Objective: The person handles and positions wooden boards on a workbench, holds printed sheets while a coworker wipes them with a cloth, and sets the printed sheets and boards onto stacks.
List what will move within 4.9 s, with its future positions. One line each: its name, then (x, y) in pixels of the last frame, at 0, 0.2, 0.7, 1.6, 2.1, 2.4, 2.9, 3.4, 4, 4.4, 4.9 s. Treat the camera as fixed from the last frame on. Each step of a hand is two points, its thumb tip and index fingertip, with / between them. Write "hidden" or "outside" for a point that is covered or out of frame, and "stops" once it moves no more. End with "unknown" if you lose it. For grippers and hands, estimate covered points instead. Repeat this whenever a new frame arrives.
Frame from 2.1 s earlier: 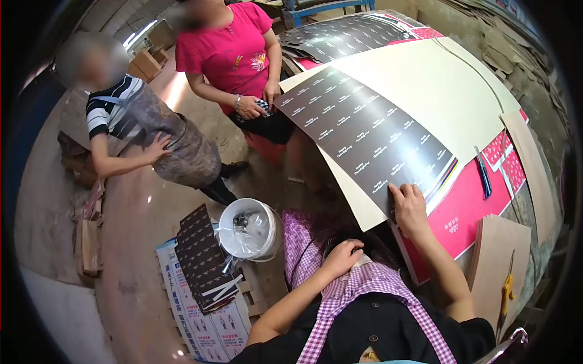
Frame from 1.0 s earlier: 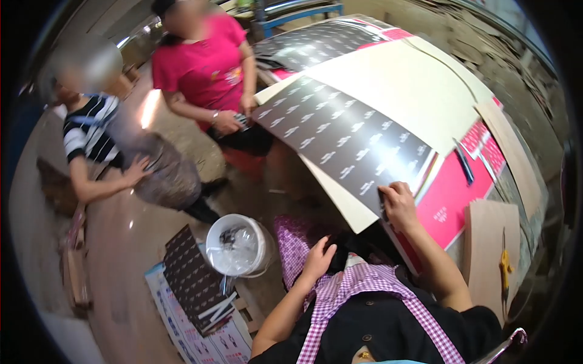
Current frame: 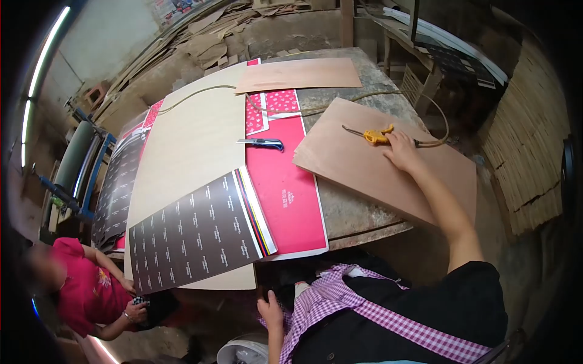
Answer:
yellow air blow gun: (378, 136) (377, 124) (367, 107) (434, 144) (422, 158) (409, 157) (379, 142) (334, 152) (332, 157) (341, 144) (343, 146)
thin plywood board: (387, 162) (387, 162) (387, 162) (387, 162) (387, 162) (365, 152) (333, 157) (320, 161) (318, 153) (320, 147) (324, 147)
left hand: (272, 292)/(263, 287) (272, 297)/(261, 296) (275, 295)/(263, 294) (360, 191)/(358, 157) (348, 178)/(357, 161) (339, 166)/(344, 155) (302, 168)/(302, 158) (329, 215)/(325, 213) (314, 177)/(285, 161) (365, 189)/(342, 158) (322, 164)/(297, 145)
right hand: (385, 153)/(388, 136) (386, 133)/(388, 124) (375, 107)/(373, 103) (445, 147)/(444, 144) (430, 159)/(430, 158) (421, 159)/(418, 156) (381, 152)/(382, 143) (339, 168)/(333, 159) (335, 162)/(329, 153) (343, 157)/(337, 148) (342, 154)/(337, 146)

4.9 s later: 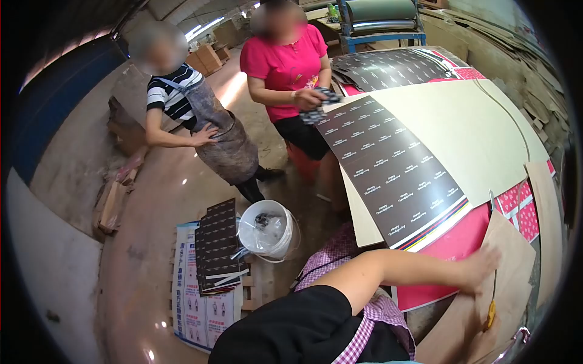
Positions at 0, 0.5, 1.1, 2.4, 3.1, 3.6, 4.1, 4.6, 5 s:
yellow air blow gun: (491, 314) outside outside hidden hidden hidden hidden outside (485, 353)
thin plywood board: (492, 291) (483, 302) (480, 311) (487, 349) (481, 356) (481, 336) (486, 322) (483, 320) (495, 309)
left hand: (478, 296)/(496, 263) (492, 284)/(503, 257) (506, 237)/(506, 211) outside unknown
right hand: (484, 316)/(492, 308) outside outside unknown

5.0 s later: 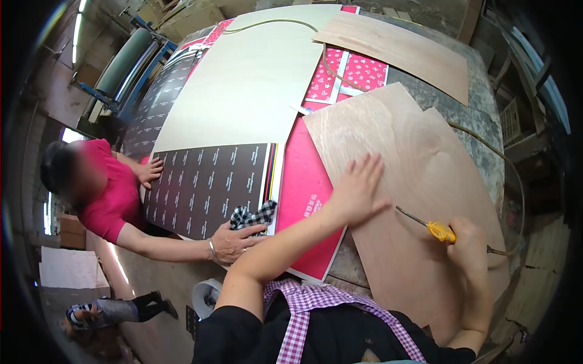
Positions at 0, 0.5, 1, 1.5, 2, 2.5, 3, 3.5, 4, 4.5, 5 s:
dark brown printed sheet: (210, 191) (210, 191) (210, 191) (210, 191) (210, 191) (203, 175) (202, 174) (192, 186) (195, 200) (192, 222) (195, 224)
yellow air blow gun: (441, 232) (458, 237) (468, 208) (470, 219) (478, 238) (431, 232) stops
blue utility knife: (303, 111) (303, 111) (303, 111) (303, 111) (303, 111) (303, 111) (311, 120) (292, 99) (270, 124) (220, 210) (222, 256)
thin plywood board: (396, 196) (413, 189) (414, 186) (405, 202) (388, 208) (199, 246) stops
left hand: (388, 200)/(379, 161) (359, 132)/(339, 108) (417, 112)/(407, 89) (417, 107)/(402, 86) (401, 312)/(424, 299) (275, 210)/(253, 185) (261, 192)/(261, 179) (254, 215)/(251, 203) (253, 237)/(248, 236) (233, 275)/(230, 270) (227, 277)/(232, 274)
right hand: (451, 234)/(454, 229) (463, 242)/(467, 236) (471, 216)/(475, 210) (471, 224)/(475, 219) (477, 243)/(484, 233) (394, 162)/(398, 146) (305, 117)/(312, 105) (288, 104)/(297, 97) (260, 126)/(267, 125) (223, 215)/(220, 208) (225, 259)/(221, 255)

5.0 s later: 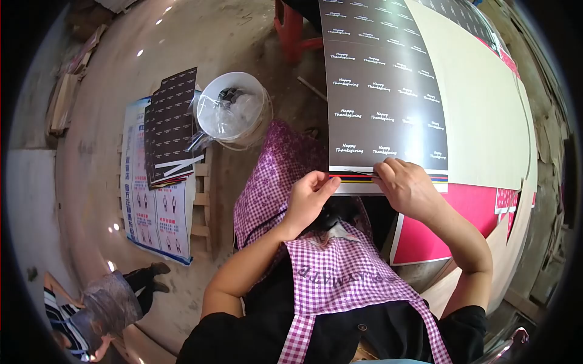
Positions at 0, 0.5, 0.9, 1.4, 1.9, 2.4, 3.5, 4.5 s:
dark brown printed sheet: (384, 89) (381, 89) (380, 88) (379, 90) (379, 92) (376, 94) (380, 74) (380, 74)
blue utility knife: (381, 175) (369, 180) (365, 181) (365, 183) (380, 190) (405, 186) (450, 184) (459, 223)
white paper edge strip with yellow stripe: (364, 187) (359, 190) (355, 192) (350, 192) (356, 193) (362, 193) (372, 198) (198, 128)
left hand: (334, 178)/(333, 175) (337, 183)/(337, 186) (336, 185)/(336, 189) (335, 187)/(335, 191) (335, 190)/(329, 195) (332, 192)/(326, 196) (313, 201)/(309, 205) (203, 129)/(196, 132)
right hand: (376, 180)/(382, 172) (367, 186)/(366, 178) (365, 186)/(365, 178) (363, 188)/(363, 180) (352, 192)/(357, 185) (383, 188)/(386, 183) (446, 188)/(449, 185) (461, 224)/(463, 220)

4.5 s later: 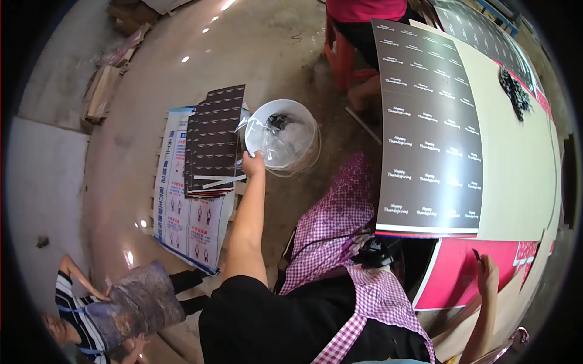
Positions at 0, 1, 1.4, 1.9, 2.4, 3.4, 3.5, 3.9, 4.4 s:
dark brown printed sheet: (430, 127) (430, 127) (430, 127) (430, 127) (436, 137) (168, 149) (164, 149) (185, 135) (202, 125)
blue utility knife: (480, 261) (488, 274) (487, 273) (485, 267) (484, 271) hidden hidden hidden (482, 277)
white paper edge strip with yellow stripe: (251, 148) (285, 151) (283, 149) hidden hidden hidden hidden hidden hidden
left hand: (256, 150)/(248, 152) (288, 154)/(286, 158) (286, 158)/(285, 154) (318, 141)/(319, 143) (406, 203)/(408, 193) (165, 199)/(167, 191) (162, 194)/(164, 187) (176, 175)/(178, 171) (189, 157)/(192, 155)
right hand: (481, 262)/(483, 260) (486, 270)/(492, 271) (485, 268)/(491, 269) (484, 265)/(488, 266) (484, 262)/(491, 262) (484, 258)/(493, 255) (484, 258)/(497, 255) (488, 255)/(501, 258) (497, 237)/(508, 237)

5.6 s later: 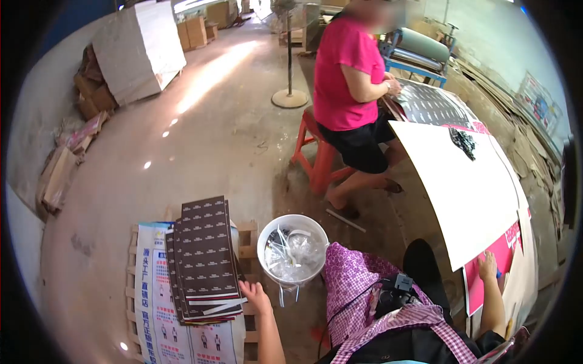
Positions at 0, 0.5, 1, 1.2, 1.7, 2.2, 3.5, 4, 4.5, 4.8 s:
yellow air blow gun: (503, 335) (503, 335) (503, 335) (503, 335) (503, 335) (503, 335) (519, 326) (507, 335) (519, 317) (518, 319)
blue utility knife: (493, 268) (489, 268) (478, 269) (491, 257) (532, 269) (519, 303) stops
thin plywood board: (511, 301) (511, 301) (511, 301) (511, 301) (511, 301) (511, 301) (493, 310) (494, 307) (515, 268) (478, 228)
left hand: (258, 285)/(241, 282) (347, 274)/(346, 266) (404, 270)/(403, 264) (424, 253)/(421, 255) (424, 259)/(421, 254) (509, 268)/(506, 261) (493, 277)/(490, 278) (490, 300)/(486, 300) (501, 265)/(497, 264) (458, 210)/(455, 208)
right hand: (481, 259)/(487, 252) (477, 267)/(487, 257) (478, 280)/(486, 266) (497, 266)/(503, 255) (537, 272)/(538, 267) (523, 304)/(525, 304) (513, 333)/(514, 337) (501, 342)/(502, 342) (514, 321)/(518, 321) (514, 292)/(517, 289)

